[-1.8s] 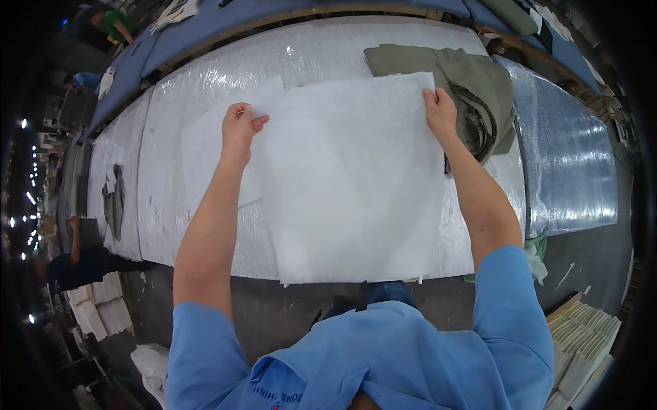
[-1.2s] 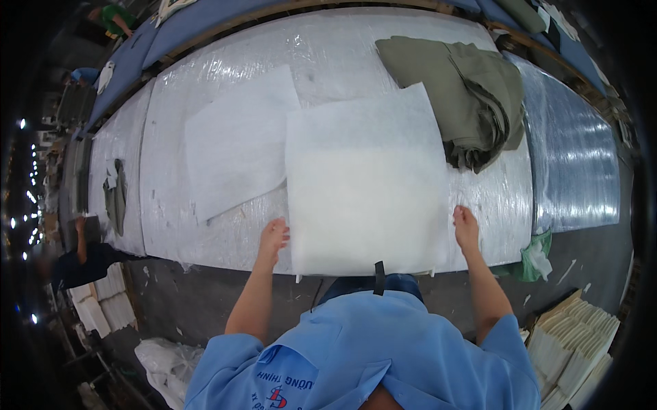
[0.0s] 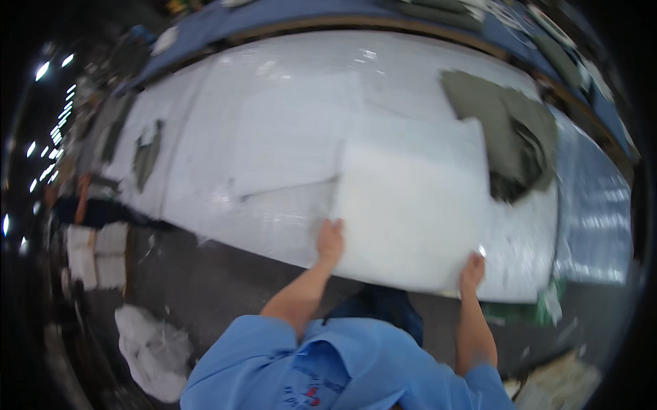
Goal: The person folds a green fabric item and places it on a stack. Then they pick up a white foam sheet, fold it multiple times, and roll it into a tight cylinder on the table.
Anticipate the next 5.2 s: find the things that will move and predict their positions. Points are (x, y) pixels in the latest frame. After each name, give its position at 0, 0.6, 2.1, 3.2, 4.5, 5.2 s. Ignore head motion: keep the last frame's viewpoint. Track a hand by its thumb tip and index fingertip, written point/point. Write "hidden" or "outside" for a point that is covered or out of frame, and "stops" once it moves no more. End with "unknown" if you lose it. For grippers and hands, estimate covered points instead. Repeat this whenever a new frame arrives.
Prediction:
left hand: (341, 218)/(329, 219) (333, 213)/(334, 220) (343, 194)/(343, 201) (351, 168)/(340, 172) (355, 141)/(347, 150) (343, 141)/(341, 151)
right hand: (475, 251)/(473, 254) (483, 252)/(482, 256) (491, 231)/(490, 235) (489, 211)/(487, 222) (483, 172)/(486, 182) (487, 175)/(488, 182)

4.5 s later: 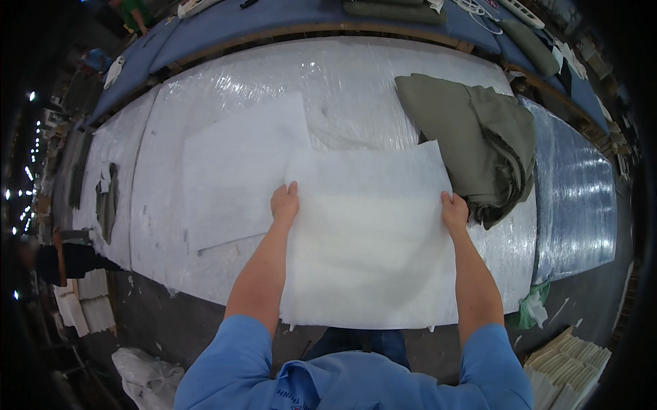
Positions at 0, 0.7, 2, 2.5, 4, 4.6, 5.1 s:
left hand: (296, 181)/(290, 191) (283, 182)/(284, 191) (285, 213)/(293, 221) (290, 251)/(288, 259) (278, 278)/(280, 284) (281, 280)/(288, 289) (289, 273)/(292, 279)
right hand: (443, 192)/(448, 201) (448, 194)/(451, 198) (458, 219)/(452, 225) (451, 246)/(453, 252) (450, 288)/(448, 295) (462, 280)/(452, 286) (450, 270)/(443, 275)

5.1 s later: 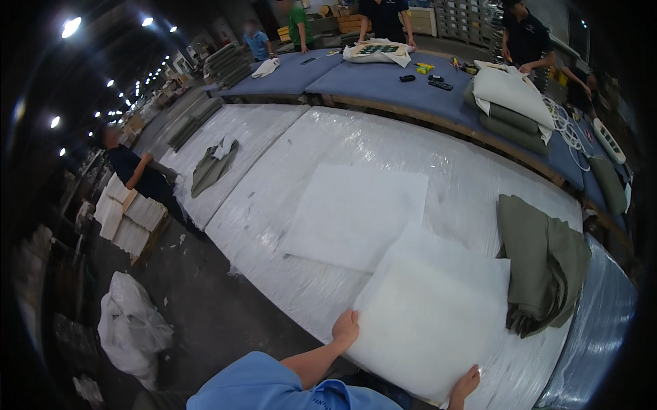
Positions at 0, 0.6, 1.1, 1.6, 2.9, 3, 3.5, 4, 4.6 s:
left hand: (358, 309)/(354, 316) (352, 288)/(350, 297) (332, 245)/(332, 246) (334, 244)/(334, 248) (350, 309)/(347, 313) (351, 297)/(350, 307) (368, 276)/(365, 286) (379, 252)/(369, 270) (396, 241)/(392, 249)
right hand: (478, 364)/(469, 368) (477, 365)/(468, 367) (472, 370)/(475, 368) (474, 366)/(474, 365) (473, 375)/(467, 381) (485, 371)/(474, 374) (489, 348)/(479, 357) (507, 320)/(499, 329) (506, 299)/(509, 301)

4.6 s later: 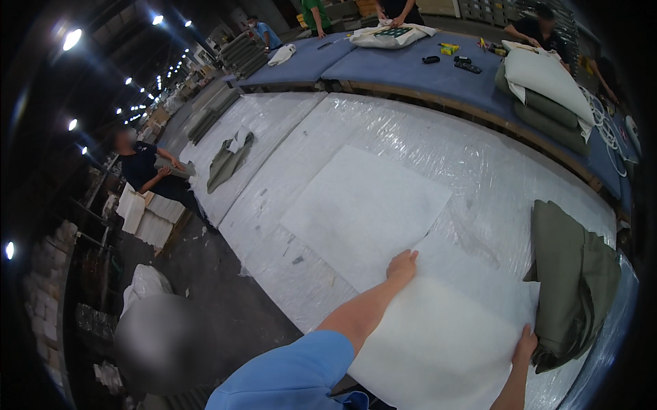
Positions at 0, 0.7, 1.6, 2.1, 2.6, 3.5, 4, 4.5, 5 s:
left hand: (416, 250)/(410, 258) (409, 246)/(399, 250) (361, 328)/(360, 330) (362, 326)/(359, 328) (355, 346)/(358, 339) (362, 336)/(365, 336) (359, 334)/(369, 339) (355, 326)/(354, 326) (379, 317)/(377, 317)
right hand: (529, 322)/(531, 322) (526, 326)/(527, 328) (475, 401)/(467, 408) (476, 398)/(469, 403) (454, 405)/(471, 404) (479, 398)/(466, 394) (480, 401)/(460, 393) (484, 399)/(485, 396) (491, 374)/(482, 379)

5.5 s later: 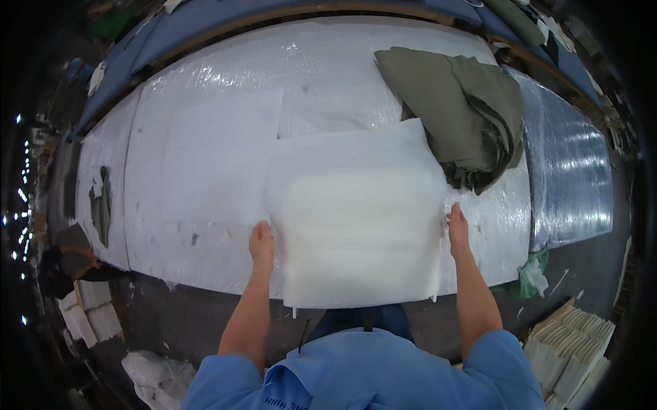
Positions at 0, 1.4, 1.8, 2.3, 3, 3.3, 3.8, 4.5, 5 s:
white batting sheet with foam pad: (359, 220) (360, 214) (360, 216) (374, 220) (365, 221) (353, 237) (330, 205) (325, 278) (331, 277)
left hand: (270, 220)/(271, 223) (288, 210)/(282, 208) (282, 198)/(292, 206) (326, 190)/(292, 184) (306, 175)/(297, 191) (296, 186)/(293, 202) (226, 229)/(229, 228) (232, 296)/(236, 282) (224, 276)/(233, 270)
right hand: (456, 200)/(450, 207) (434, 197)/(434, 199) (438, 188)/(428, 205) (434, 180)/(441, 175) (435, 162)/(428, 169) (455, 176)/(449, 179) (495, 213)/(483, 194) (456, 265)/(452, 239) (468, 215)/(449, 202)

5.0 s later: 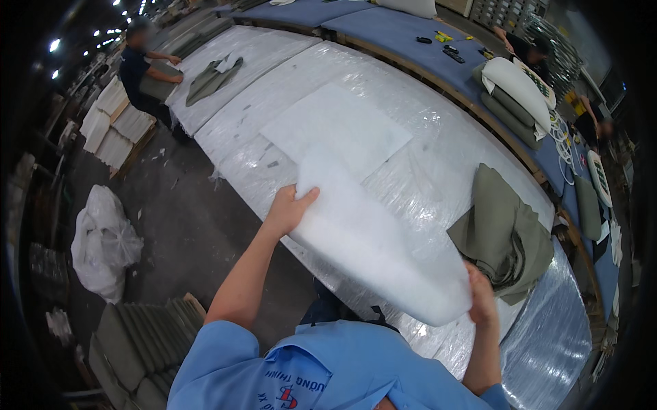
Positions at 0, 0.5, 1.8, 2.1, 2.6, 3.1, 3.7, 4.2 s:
white batting sheet with foam pad: (375, 246) (367, 242) (345, 257) (337, 262) (341, 268) (332, 259) (340, 256) (357, 258)
left hand: (317, 189)/(317, 194) (315, 192)/(314, 192) (351, 252)/(347, 229) (344, 247)/(337, 237) (343, 247)/(343, 215) (336, 251)/(345, 217) (362, 296)/(377, 270) (363, 293)/(382, 265)
right hand: (470, 271)/(462, 264) (373, 212)/(372, 208) (350, 230)/(348, 237) (344, 226)/(341, 233) (341, 232)/(343, 241) (363, 244)/(363, 246) (355, 283)/(355, 291) (387, 297)/(384, 295)

